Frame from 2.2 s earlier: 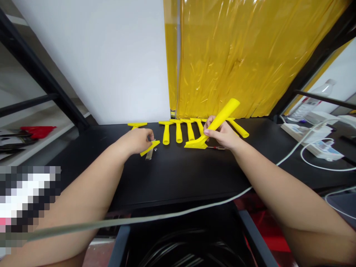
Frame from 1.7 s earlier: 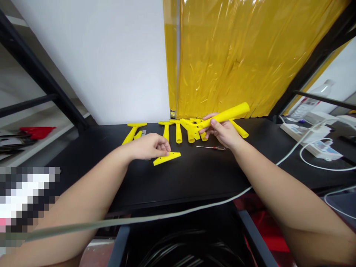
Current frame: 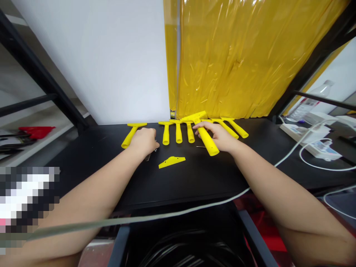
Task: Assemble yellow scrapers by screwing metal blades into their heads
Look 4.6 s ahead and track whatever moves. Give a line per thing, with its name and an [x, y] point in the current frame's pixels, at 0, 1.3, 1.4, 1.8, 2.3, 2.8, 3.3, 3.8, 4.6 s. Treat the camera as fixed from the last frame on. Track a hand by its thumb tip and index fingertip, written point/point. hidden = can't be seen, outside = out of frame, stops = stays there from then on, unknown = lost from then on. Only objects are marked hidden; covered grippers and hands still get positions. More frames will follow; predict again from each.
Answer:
metal scraper blade: [149, 156] [149, 156] [149, 156] [149, 156] [149, 156] [149, 156] [151, 149] [152, 147] [153, 145]
left hand: [157, 144]/[155, 139] [157, 145]/[155, 141] [157, 145]/[155, 141] [156, 145]/[155, 140] [156, 144]/[155, 139] [155, 143]/[155, 139] [141, 161]/[145, 159] [144, 160]/[146, 159] [145, 159]/[146, 159]

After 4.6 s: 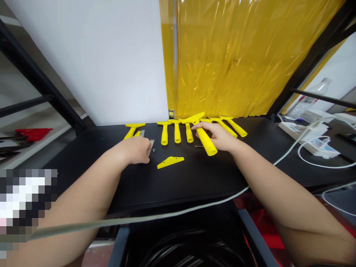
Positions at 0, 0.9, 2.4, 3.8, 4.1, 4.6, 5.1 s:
yellow scraper handle: [203, 136] [203, 136] [202, 144] [196, 147] stops
metal scraper blade: [151, 146] [147, 128] [175, 129] [174, 145] stops
left hand: [143, 160]/[144, 160] [141, 129]/[139, 134] [168, 131]/[163, 127] [174, 144]/[176, 137] [177, 146]/[179, 135] [175, 145]/[181, 138] [176, 149]/[181, 138]
right hand: [200, 139]/[191, 129] [200, 139]/[191, 130] [201, 149]/[196, 146] [198, 155]/[194, 144] stops

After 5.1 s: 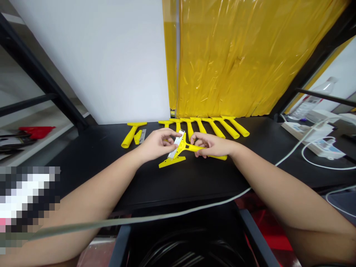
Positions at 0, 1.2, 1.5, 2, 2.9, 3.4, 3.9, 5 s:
yellow scraper handle: [197, 149] [199, 146] [199, 145] [199, 145] [199, 144] [198, 147] [197, 149] [192, 166]
metal scraper blade: [176, 145] [184, 150] [181, 145] [169, 134] [166, 134] [175, 142] [175, 144] [182, 136]
left hand: [178, 148]/[182, 138] [184, 154]/[185, 134] [182, 148]/[182, 130] [173, 131]/[175, 129] [172, 130]/[170, 134] [180, 144]/[177, 134] [181, 147]/[179, 143] [186, 143]/[176, 128]
right hand: [197, 156]/[194, 146] [199, 154]/[195, 143] [199, 154]/[196, 143] [199, 153]/[197, 142] [200, 152]/[198, 142] [198, 155]/[196, 144] [197, 156]/[194, 146] [188, 138]/[193, 133]

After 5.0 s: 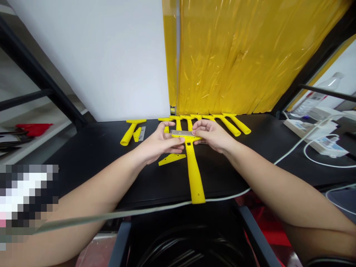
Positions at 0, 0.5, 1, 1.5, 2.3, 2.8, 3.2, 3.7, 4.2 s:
yellow scraper handle: [192, 163] [193, 150] [174, 138] [162, 131] [163, 137] [171, 141] stops
yellow clamp plate: [172, 159] [172, 159] [172, 159] [172, 159] [188, 155] [190, 137] [188, 139] stops
metal scraper blade: [182, 133] [194, 123] [193, 126] [179, 121] [180, 132] [187, 141] [192, 140] stops
left hand: [186, 140]/[176, 125] [193, 151]/[183, 123] [175, 146]/[185, 126] [170, 134]/[175, 122] [169, 141]/[176, 131] [175, 145]/[180, 128] [176, 146]/[184, 134] stops
right hand: [188, 135]/[194, 130] [197, 123]/[206, 122] [191, 130]/[200, 125] [186, 137]/[189, 138] [190, 157]/[183, 157] [188, 136]/[193, 131] [188, 137]/[192, 133] stops

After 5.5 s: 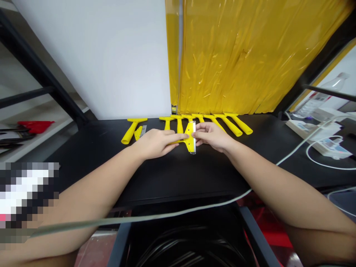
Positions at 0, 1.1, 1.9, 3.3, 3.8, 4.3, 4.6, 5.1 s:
yellow scraper handle: [174, 141] [163, 128] [146, 116] [165, 137] [175, 145] [177, 145] [168, 133] [165, 132]
yellow clamp plate: [190, 138] [180, 119] [158, 104] [180, 132] [190, 144] [192, 144] [182, 129] [178, 127]
metal scraper blade: [195, 138] [185, 118] [161, 102] [185, 133] [195, 144] [197, 145] [186, 128] [183, 127]
left hand: [177, 144]/[187, 138] [167, 130]/[178, 122] [152, 120]/[157, 106] [169, 140]/[179, 135] [177, 147]/[189, 144] [180, 147]/[191, 144] [170, 137]/[180, 131] [167, 136]/[178, 130]
right hand: [188, 137]/[192, 133] [190, 132]/[190, 133] [152, 151]/[145, 150] [188, 153]/[188, 156] [190, 137]/[193, 135] [191, 137]/[196, 127] [192, 140]/[194, 140] [189, 156]/[188, 158]

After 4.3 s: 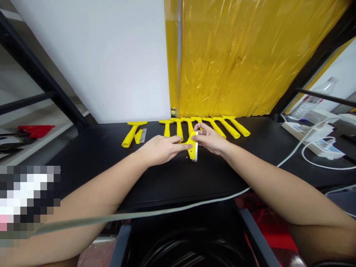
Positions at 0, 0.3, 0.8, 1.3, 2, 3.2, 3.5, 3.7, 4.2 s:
yellow scraper handle: [177, 148] [168, 136] [165, 135] [171, 136] [165, 132] [164, 146] [166, 149] [167, 151] [163, 148]
yellow clamp plate: [192, 146] [182, 132] [178, 130] [186, 131] [179, 124] [183, 122] [185, 125] [186, 128] [182, 126]
metal scraper blade: [196, 147] [186, 131] [183, 130] [190, 126] [183, 123] [185, 118] [188, 120] [190, 123] [185, 123]
small silver screw: [186, 157] [186, 157] [187, 156] [187, 138] hidden hidden hidden hidden hidden
small silver screw: hidden [191, 154] [191, 154] [191, 154] [191, 154] [194, 130] [192, 132] [191, 134] hidden
left hand: [180, 150]/[191, 146] [170, 140]/[180, 134] [167, 139]/[178, 133] [175, 141]/[186, 135] [169, 136]/[179, 127] [179, 135]/[177, 124] [181, 137]/[178, 127] [182, 139]/[179, 130] [177, 135]/[175, 126]
right hand: [190, 139]/[196, 130] [192, 142]/[193, 142] [189, 158]/[188, 161] [186, 140]/[191, 134] [192, 149]/[190, 148] [194, 131]/[195, 129] [192, 133]/[193, 133] [191, 135]/[195, 131] [201, 138]/[203, 133]

